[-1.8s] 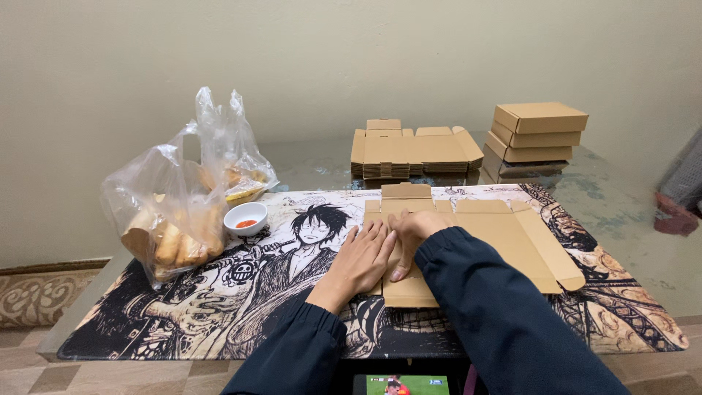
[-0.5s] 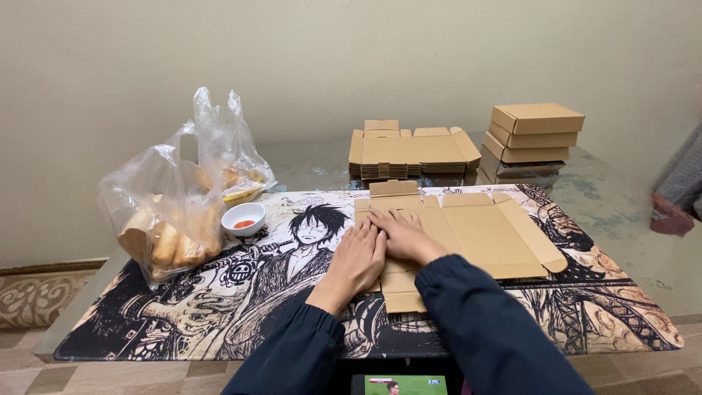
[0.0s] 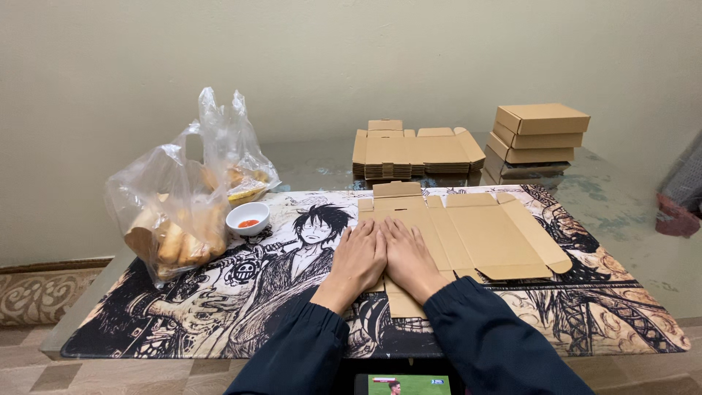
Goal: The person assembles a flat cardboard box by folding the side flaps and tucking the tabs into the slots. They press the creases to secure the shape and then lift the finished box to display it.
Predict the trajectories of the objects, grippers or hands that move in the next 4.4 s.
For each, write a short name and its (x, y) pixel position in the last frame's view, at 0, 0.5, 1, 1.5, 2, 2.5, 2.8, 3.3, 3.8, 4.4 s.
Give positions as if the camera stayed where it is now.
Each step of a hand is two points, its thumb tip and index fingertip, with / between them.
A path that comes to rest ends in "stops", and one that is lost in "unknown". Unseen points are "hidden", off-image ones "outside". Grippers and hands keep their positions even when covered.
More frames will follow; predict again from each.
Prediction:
flat brown cardboard box blank: (448, 239) (448, 239) (448, 240) (425, 235) (421, 235) (419, 235) (419, 235) (424, 250) stops
left hand: (384, 240)/(380, 231) (386, 241)/(379, 232) (384, 241)/(380, 225) (363, 241)/(360, 228) (356, 242)/(356, 228) (355, 241)/(356, 228) (355, 241)/(356, 228) (355, 252)/(357, 240) (372, 231)/(362, 235) (374, 227)/(364, 214)
right hand: (390, 253)/(381, 230) (389, 271)/(381, 247) (388, 293)/(382, 261) (398, 272)/(395, 245) (418, 267)/(412, 237) (435, 270)/(439, 225) (462, 262)/(464, 222) (492, 268)/(485, 243) (479, 250)/(477, 236) (451, 222)/(464, 212)

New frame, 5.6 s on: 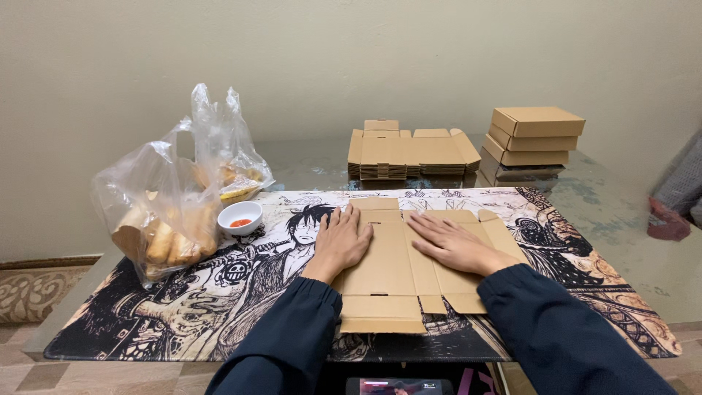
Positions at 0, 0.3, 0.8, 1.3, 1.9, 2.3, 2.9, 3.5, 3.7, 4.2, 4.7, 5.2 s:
flat brown cardboard box blank: (419, 257) (420, 257) (422, 259) (424, 263) (445, 201) (419, 214) (416, 234) (409, 233) stops
left hand: (372, 228)/(358, 214) (372, 229)/(357, 214) (344, 238)/(347, 220) (319, 269)/(342, 262) (311, 222)/(305, 200) (338, 256)/(331, 228) (348, 272)/(333, 240) (351, 275)/(342, 251) (347, 272)/(337, 249) (360, 278)/(344, 251) stops
right hand: (413, 247)/(407, 227) (457, 245)/(452, 224) (519, 248)/(496, 231) (518, 265)/(504, 241) (574, 197)/(573, 196) (513, 235)/(528, 208) (495, 252)/(496, 235) (485, 264)/(488, 238) (494, 260)/(497, 250) (501, 255)/(503, 256) stops

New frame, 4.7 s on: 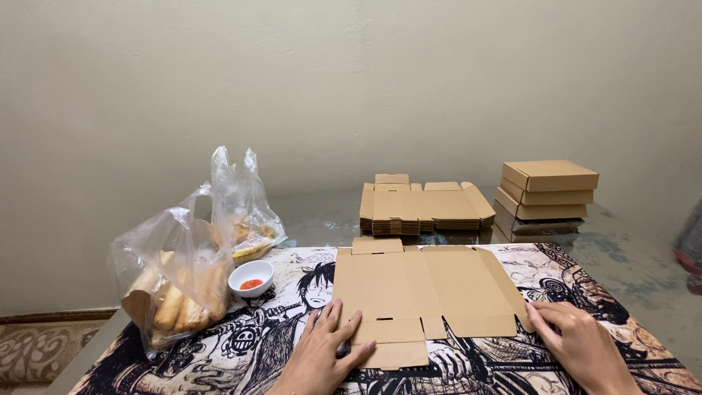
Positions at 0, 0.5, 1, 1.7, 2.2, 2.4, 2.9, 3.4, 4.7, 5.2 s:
flat brown cardboard box blank: (423, 287) (423, 290) (420, 289) (425, 291) (426, 291) (427, 291) (438, 292) stops
left hand: (373, 350)/(362, 316) (374, 350)/(362, 316) (371, 354)/(361, 321) (383, 373)/(369, 324) (383, 375)/(370, 326) (383, 375)/(370, 326) (386, 383)/(380, 332) stops
right hand: (531, 319)/(529, 320) (527, 323)/(532, 325) (529, 322)/(534, 327) (537, 323)/(543, 339) (534, 315)/(533, 306) (528, 320)/(525, 323) (539, 321)/(540, 323) (530, 319)/(529, 321) (500, 323)/(505, 328) (484, 333)/(482, 327)

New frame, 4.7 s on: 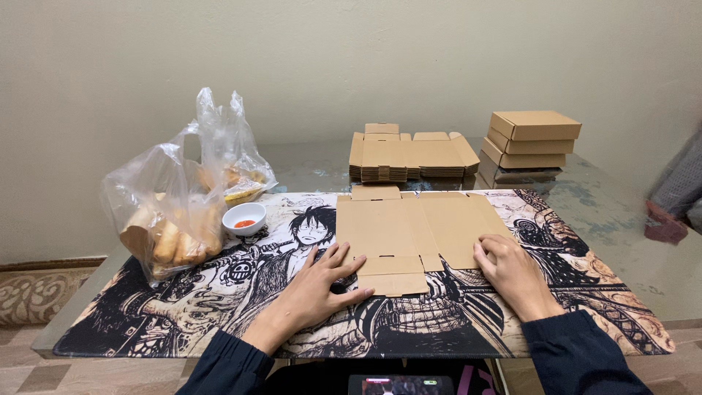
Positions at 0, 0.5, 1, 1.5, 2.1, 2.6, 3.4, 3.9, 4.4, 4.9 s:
left hand: (372, 299)/(366, 262) (372, 299)/(367, 263) (371, 301)/(372, 266) (372, 300)/(372, 265) (372, 301)/(373, 265) (372, 300)/(372, 264) (373, 300)/(372, 264) (372, 300)/(379, 267) (385, 299)/(375, 289) (388, 300)/(387, 275)
right hand: (476, 254)/(480, 259) (461, 262)/(460, 258) (466, 260)/(467, 259) (457, 266)/(458, 266) (446, 272)/(445, 269) (435, 276)/(434, 267) (430, 273)/(428, 268) (426, 278)/(419, 263) (418, 287)/(410, 267) (409, 289)/(405, 265)

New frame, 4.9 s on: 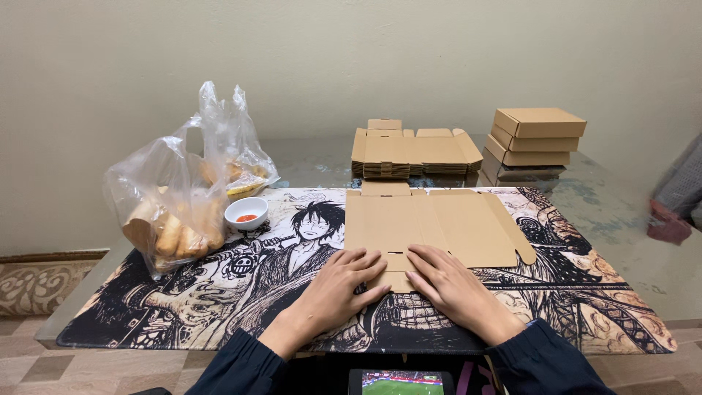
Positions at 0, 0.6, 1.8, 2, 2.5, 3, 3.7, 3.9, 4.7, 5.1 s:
left hand: (389, 294)/(388, 270) (387, 294)/(397, 273) (387, 295)/(394, 281) stops
right hand: (409, 284)/(406, 260) (427, 277)/(419, 265) (429, 279)/(425, 284) (420, 281)/(411, 268) (421, 281)/(417, 281) (419, 281)/(416, 283) (418, 284)/(409, 284) (416, 281)/(411, 280) (412, 286)/(403, 282) (415, 285)/(404, 282)

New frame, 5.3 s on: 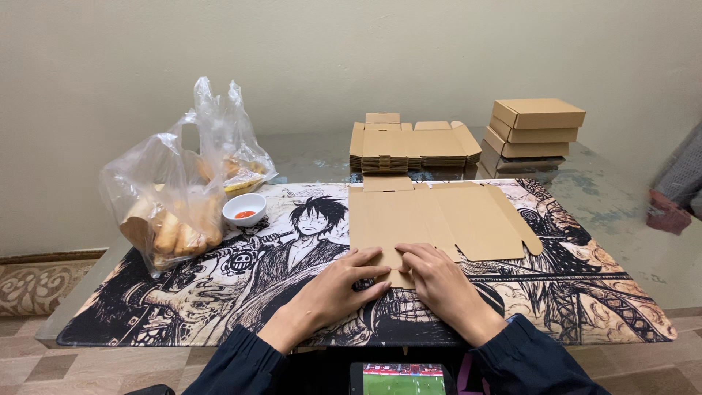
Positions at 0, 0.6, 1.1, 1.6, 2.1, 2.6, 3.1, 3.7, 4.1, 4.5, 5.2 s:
right hand: (410, 274)/(407, 275) (405, 277)/(408, 279) (409, 281)/(401, 281) (404, 281)/(384, 270) (404, 282)/(392, 274) (406, 281)/(403, 283) (407, 278)/(410, 283) (406, 279)/(403, 278) (407, 281)/(386, 260) stops

